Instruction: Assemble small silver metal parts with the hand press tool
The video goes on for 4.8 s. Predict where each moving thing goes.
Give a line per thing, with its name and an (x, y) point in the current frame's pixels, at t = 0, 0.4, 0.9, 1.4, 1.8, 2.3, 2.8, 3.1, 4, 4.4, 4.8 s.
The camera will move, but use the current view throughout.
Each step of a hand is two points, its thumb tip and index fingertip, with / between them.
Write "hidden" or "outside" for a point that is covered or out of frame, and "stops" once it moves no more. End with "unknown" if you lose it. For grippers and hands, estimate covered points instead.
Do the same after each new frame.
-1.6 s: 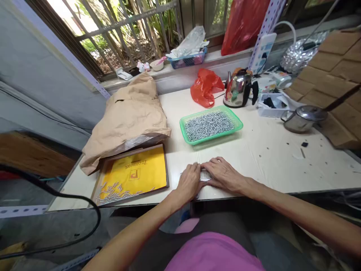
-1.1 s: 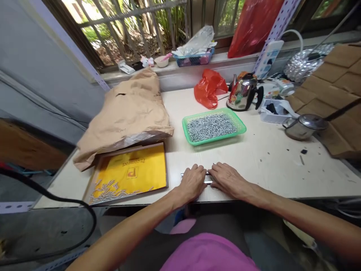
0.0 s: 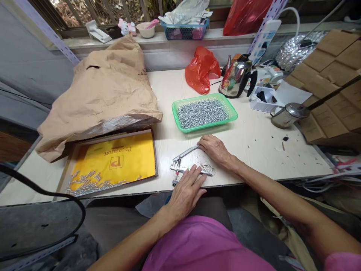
small silver metal pin: hidden hidden hidden (152, 162) (169, 178) (179, 173) (182, 175) (182, 176) (184, 178) (183, 179) hidden
left hand: (204, 190)/(207, 176) (144, 147)/(145, 141) (152, 144)/(153, 143) (152, 163)/(149, 163) (171, 180)/(168, 179) (182, 174)/(177, 177) (186, 174)/(179, 180) (188, 176)/(177, 183) (190, 178)/(181, 184) (189, 178)/(180, 184) (191, 171)/(189, 163)
right hand: (201, 147)/(201, 148) (204, 149)/(200, 152) (195, 154)/(192, 154) (176, 179)/(173, 182) (192, 115)/(187, 112) (200, 175)/(201, 173) (202, 164)/(201, 166) (201, 166)/(201, 165) (200, 172)/(192, 148) (198, 171)/(194, 151) (198, 169)/(199, 156)

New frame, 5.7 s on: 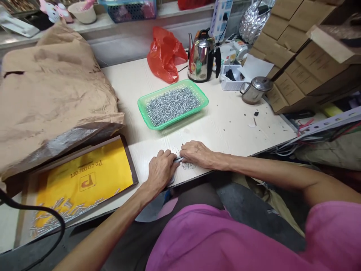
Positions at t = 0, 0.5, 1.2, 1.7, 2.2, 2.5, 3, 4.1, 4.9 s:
silver hand press pliers: (178, 160) (163, 168) (165, 165) (160, 178) (160, 173) (162, 172) (163, 167) stops
small silver metal pin: hidden hidden hidden hidden hidden hidden (142, 184) (160, 180) (161, 182)
left hand: (178, 162)/(175, 160) (192, 179)/(192, 166) (174, 211)/(178, 203) (112, 197)/(112, 200) (111, 194)/(112, 199) (109, 191)/(110, 198) (142, 186)/(141, 185) (164, 179)/(159, 183) (167, 182)/(162, 184)
right hand: (181, 160)/(185, 158) (177, 149)/(178, 148) (154, 191)/(155, 188) (156, 116)/(154, 113) (179, 176)/(177, 172) (178, 175)/(181, 175) (179, 163)/(181, 165) (180, 163)/(180, 165) (177, 168)/(166, 147)

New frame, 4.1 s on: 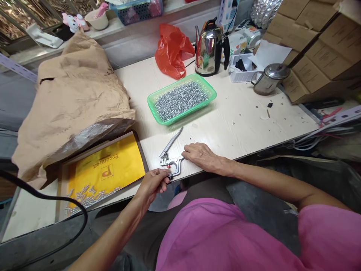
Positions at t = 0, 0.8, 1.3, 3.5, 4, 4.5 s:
silver hand press pliers: (174, 157) (173, 159) (174, 157) hidden hidden (173, 168)
left hand: (173, 170)/(169, 174) (176, 173)/(172, 176) (175, 168)/(172, 163) unknown
right hand: (188, 156)/(188, 158) (185, 161)/(174, 141) (185, 160)/(183, 148) unknown

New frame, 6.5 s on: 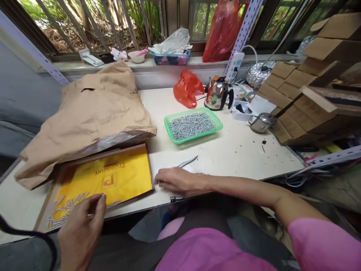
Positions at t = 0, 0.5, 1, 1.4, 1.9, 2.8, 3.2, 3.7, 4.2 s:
small silver metal pin: (104, 196) (131, 192) (155, 190) (173, 187) (175, 189) (175, 189) (175, 190) (175, 190) hidden
left hand: (104, 197)/(102, 197) (193, 203)/(198, 199) (197, 196)/(201, 196) (176, 187)/(173, 191) (177, 187)/(171, 194) (180, 189)/(172, 195) (180, 188)/(173, 195) (179, 188)/(171, 197) (188, 179)/(189, 164)
right hand: (160, 184)/(156, 185) (185, 154)/(183, 155) (185, 157)/(186, 157) (195, 184)/(194, 181) (200, 178)/(200, 182) (193, 185)/(186, 160) (191, 183)/(184, 159) (191, 180)/(190, 165) (194, 181)/(191, 166)

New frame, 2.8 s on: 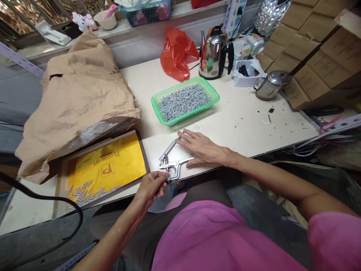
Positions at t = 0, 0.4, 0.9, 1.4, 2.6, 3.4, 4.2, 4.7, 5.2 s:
silver hand press pliers: (172, 160) (172, 160) (172, 161) (181, 156) (172, 160) (172, 163) (173, 167) (172, 162) (176, 156)
left hand: (172, 174)/(167, 179) (172, 173)/(167, 179) (172, 173)/(166, 181) (181, 162)/(181, 148) (198, 171)/(198, 159) (207, 187)/(202, 166) (98, 198)/(103, 199) (102, 190)/(105, 193) (166, 177)/(163, 175)
right hand: (187, 167)/(177, 144) (185, 166)/(176, 143) (185, 163)/(184, 148) (188, 163)/(184, 149) (188, 148)/(188, 146) (165, 180)/(165, 184) (182, 114)/(176, 109) (182, 165)/(180, 163) (192, 154)/(191, 156)

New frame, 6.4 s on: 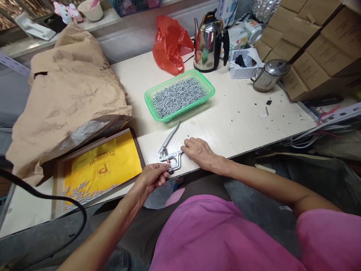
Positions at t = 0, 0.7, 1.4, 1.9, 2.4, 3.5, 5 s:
silver hand press pliers: (172, 152) (171, 152) (179, 147) (182, 149) (185, 150) (170, 164) (166, 157)
left hand: (173, 166)/(170, 169) (173, 166)/(171, 169) (180, 155)/(177, 142) (182, 155)/(179, 142) (183, 156)/(182, 146) (197, 174)/(201, 170) (109, 188)/(113, 189)
right hand: (187, 151)/(186, 152) (186, 154)/(173, 134) (183, 153)/(181, 141) (189, 152)/(187, 143) (189, 154)/(188, 146) (160, 170)/(162, 173) (182, 155)/(182, 155)

